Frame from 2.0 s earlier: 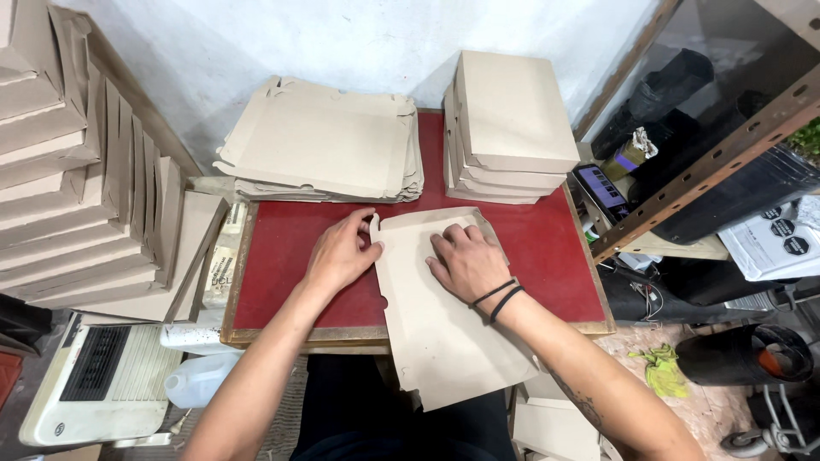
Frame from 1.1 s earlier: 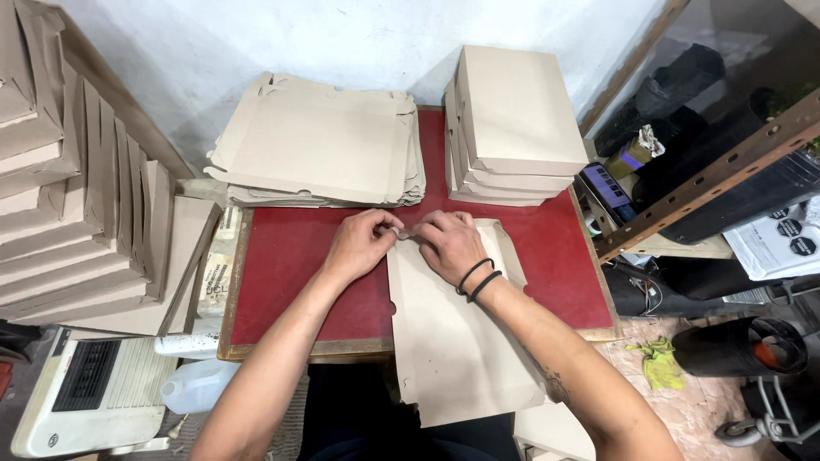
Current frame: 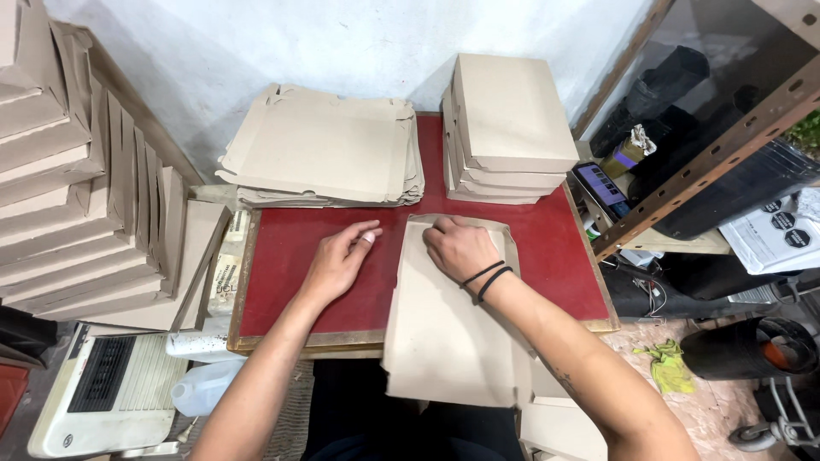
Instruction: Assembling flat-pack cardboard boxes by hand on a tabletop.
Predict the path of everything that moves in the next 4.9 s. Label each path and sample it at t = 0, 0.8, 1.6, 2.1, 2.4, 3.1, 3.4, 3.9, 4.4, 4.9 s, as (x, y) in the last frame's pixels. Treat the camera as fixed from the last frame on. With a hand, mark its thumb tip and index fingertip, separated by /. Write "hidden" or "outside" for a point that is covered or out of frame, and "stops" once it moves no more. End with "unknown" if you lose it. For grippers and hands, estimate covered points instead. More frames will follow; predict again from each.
brown cardboard box lid: (457, 311) (429, 287) (439, 310) (438, 311) (445, 313) (449, 315) stops
left hand: (368, 236)/(380, 224) (345, 281)/(342, 246) (344, 270)/(338, 247) (381, 244)/(379, 226) (385, 245)/(384, 228) (380, 245)/(385, 231) (376, 245)/(380, 233) (377, 241)/(378, 235) (379, 236)/(382, 234) (397, 232)/(400, 230)
right hand: (431, 244)/(434, 240) (445, 272)/(453, 251) (440, 311)/(439, 285) (426, 308)/(427, 284) (422, 266)/(418, 243) (416, 243)/(410, 232) stops

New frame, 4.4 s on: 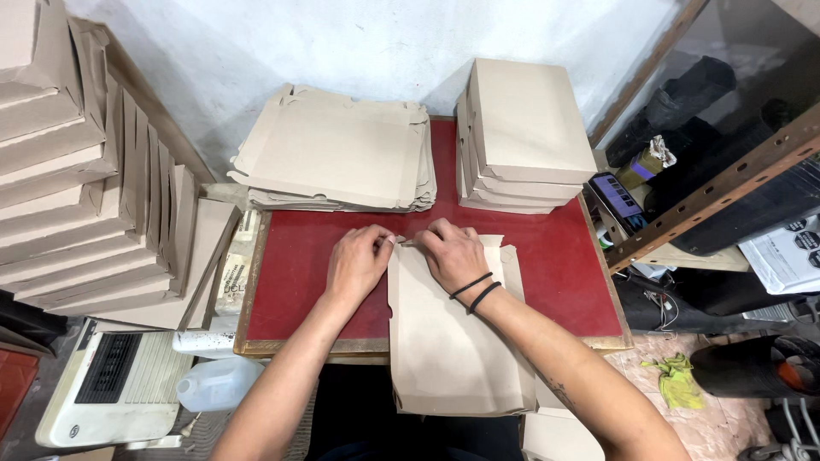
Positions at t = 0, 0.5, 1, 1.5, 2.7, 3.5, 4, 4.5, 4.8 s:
brown cardboard box lid: (459, 325) (463, 325) (463, 322) (482, 309) (489, 305) (484, 303) (473, 282) (409, 254) (413, 189)
brown cardboard box base: (333, 146) (333, 146) (333, 146) (333, 146) (340, 149) (308, 161) (312, 174) (295, 97) (322, 126)
left hand: (389, 242)/(391, 239) (407, 238)/(410, 237) (403, 242)/(405, 234) (384, 214)/(382, 201) (373, 203)/(375, 198) (348, 201)/(353, 190) (347, 216)/(356, 210) (265, 143)/(291, 121) (341, 189)/(361, 174)
right hand: (426, 249)/(420, 243) (428, 248)/(424, 243) (431, 277)/(434, 271) (468, 282)/(466, 261) (467, 294)/(462, 275) (473, 427)/(433, 348) (459, 375)/(438, 358) (423, 361)/(412, 351) (397, 231)/(391, 217)

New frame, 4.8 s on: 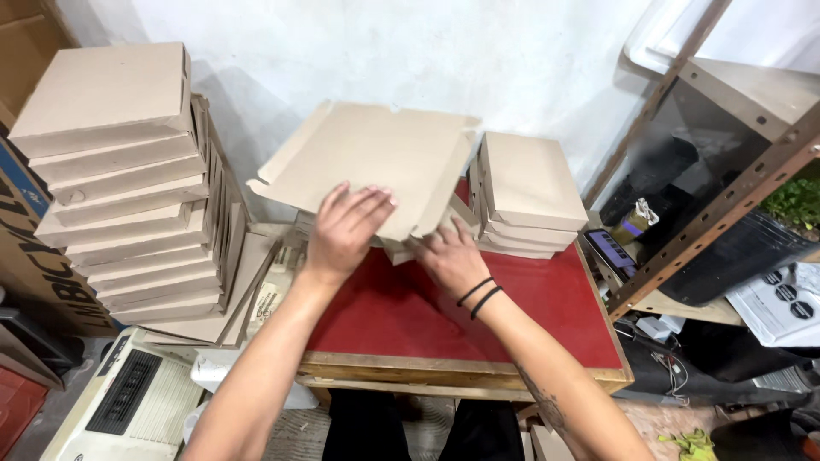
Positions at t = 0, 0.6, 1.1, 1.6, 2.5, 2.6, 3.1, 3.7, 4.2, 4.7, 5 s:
brown cardboard box lid: (429, 230) (392, 193) stops
brown cardboard box base: (369, 166) (433, 247) (472, 315) (484, 322) (485, 325) (485, 324) (486, 325) (488, 326) (491, 325) (498, 329) (501, 316)
left hand: (379, 213)/(395, 203) (446, 332)/(443, 299) (405, 306)/(399, 270) (420, 319)/(414, 275) (414, 269)/(418, 266) (415, 270)/(420, 266) (420, 272)/(423, 268) (424, 273)/(429, 269) (424, 274)/(435, 260) (404, 288)/(407, 267) (397, 290)/(397, 270)
right hand: (417, 257)/(413, 245) (511, 240)/(509, 237) (532, 295)/(544, 275) (452, 297)/(447, 274) (447, 288)/(435, 278) (447, 288)/(436, 277) (447, 288)/(435, 277) (448, 288)/(436, 276) (448, 286)/(439, 275) (454, 282)/(454, 262) (460, 300)/(459, 291)

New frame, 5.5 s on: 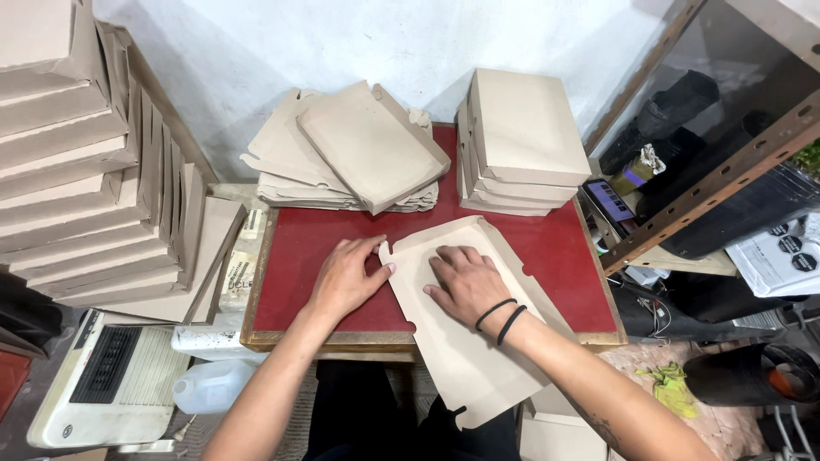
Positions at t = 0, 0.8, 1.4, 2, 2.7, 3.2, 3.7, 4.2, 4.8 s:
brown cardboard box base: (474, 318) (467, 322) (475, 322) (482, 319) (461, 299) (466, 301) (466, 301) (473, 302) (475, 303)
left hand: (388, 270)/(384, 238) (396, 252)/(401, 234) (409, 250)/(420, 230) (369, 244)/(380, 226) (369, 257)/(368, 236) (393, 258)/(395, 230) (385, 243)/(392, 237) (403, 239)/(409, 233) (399, 238)/(406, 229)
right hand: (430, 288)/(433, 262) (426, 250)/(417, 239) (427, 250)/(422, 240) (438, 273)/(446, 265) (459, 280)/(464, 267) (415, 256)/(416, 236) (420, 256)/(416, 246) stops

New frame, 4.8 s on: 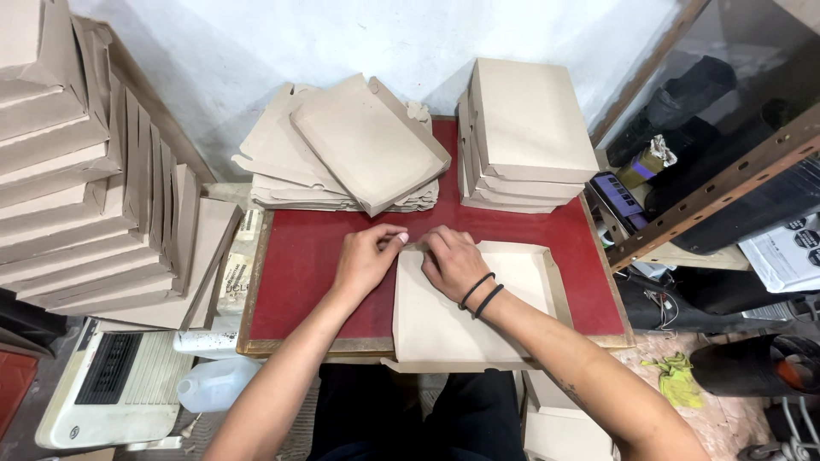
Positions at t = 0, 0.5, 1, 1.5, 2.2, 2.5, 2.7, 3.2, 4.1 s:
left hand: (400, 240)/(408, 230) (398, 250)/(406, 238) (400, 249)/(412, 242) (399, 239)/(408, 224) (384, 238)/(388, 227) (402, 239)/(399, 223) (411, 238)/(410, 221) (408, 233)/(414, 226) (418, 229)/(425, 226)
right hand: (428, 256)/(422, 245) (429, 255)/(423, 245) (428, 257)/(423, 249) (428, 252)/(431, 234) (445, 292)/(442, 273) (451, 287)/(455, 264) (449, 261)/(446, 239) (432, 246)/(427, 232) (436, 248)/(435, 234)

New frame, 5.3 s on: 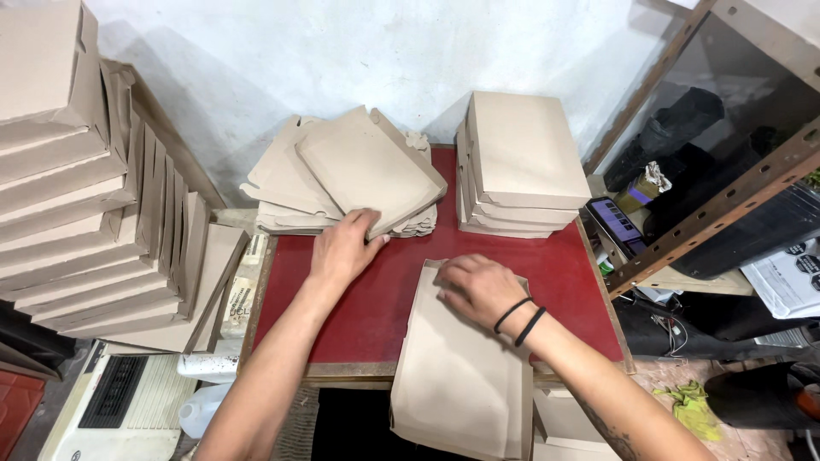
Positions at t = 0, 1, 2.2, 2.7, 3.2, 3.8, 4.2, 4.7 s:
brown cardboard box lid: (370, 170) (480, 182) (520, 288) (508, 316) (512, 326) (514, 326) (514, 326) (504, 319)
brown cardboard box base: (464, 359) (471, 366) (487, 358) (489, 363) (447, 333) (444, 331) (444, 331) hidden
left hand: (382, 239)/(378, 217) (484, 283)/(483, 283) (463, 411)/(481, 409) (492, 395)/(496, 392) (485, 405)/(476, 381) (473, 387)/(458, 383) (470, 383)/(455, 381) (452, 385)/(451, 381)
right hand: (445, 294)/(442, 282) (479, 284)/(521, 221) (582, 324)/(568, 307) (546, 368)/(527, 352) (554, 424)/(529, 386) (559, 430)/(531, 397) (549, 435)/(525, 401) (535, 418)/(513, 388)

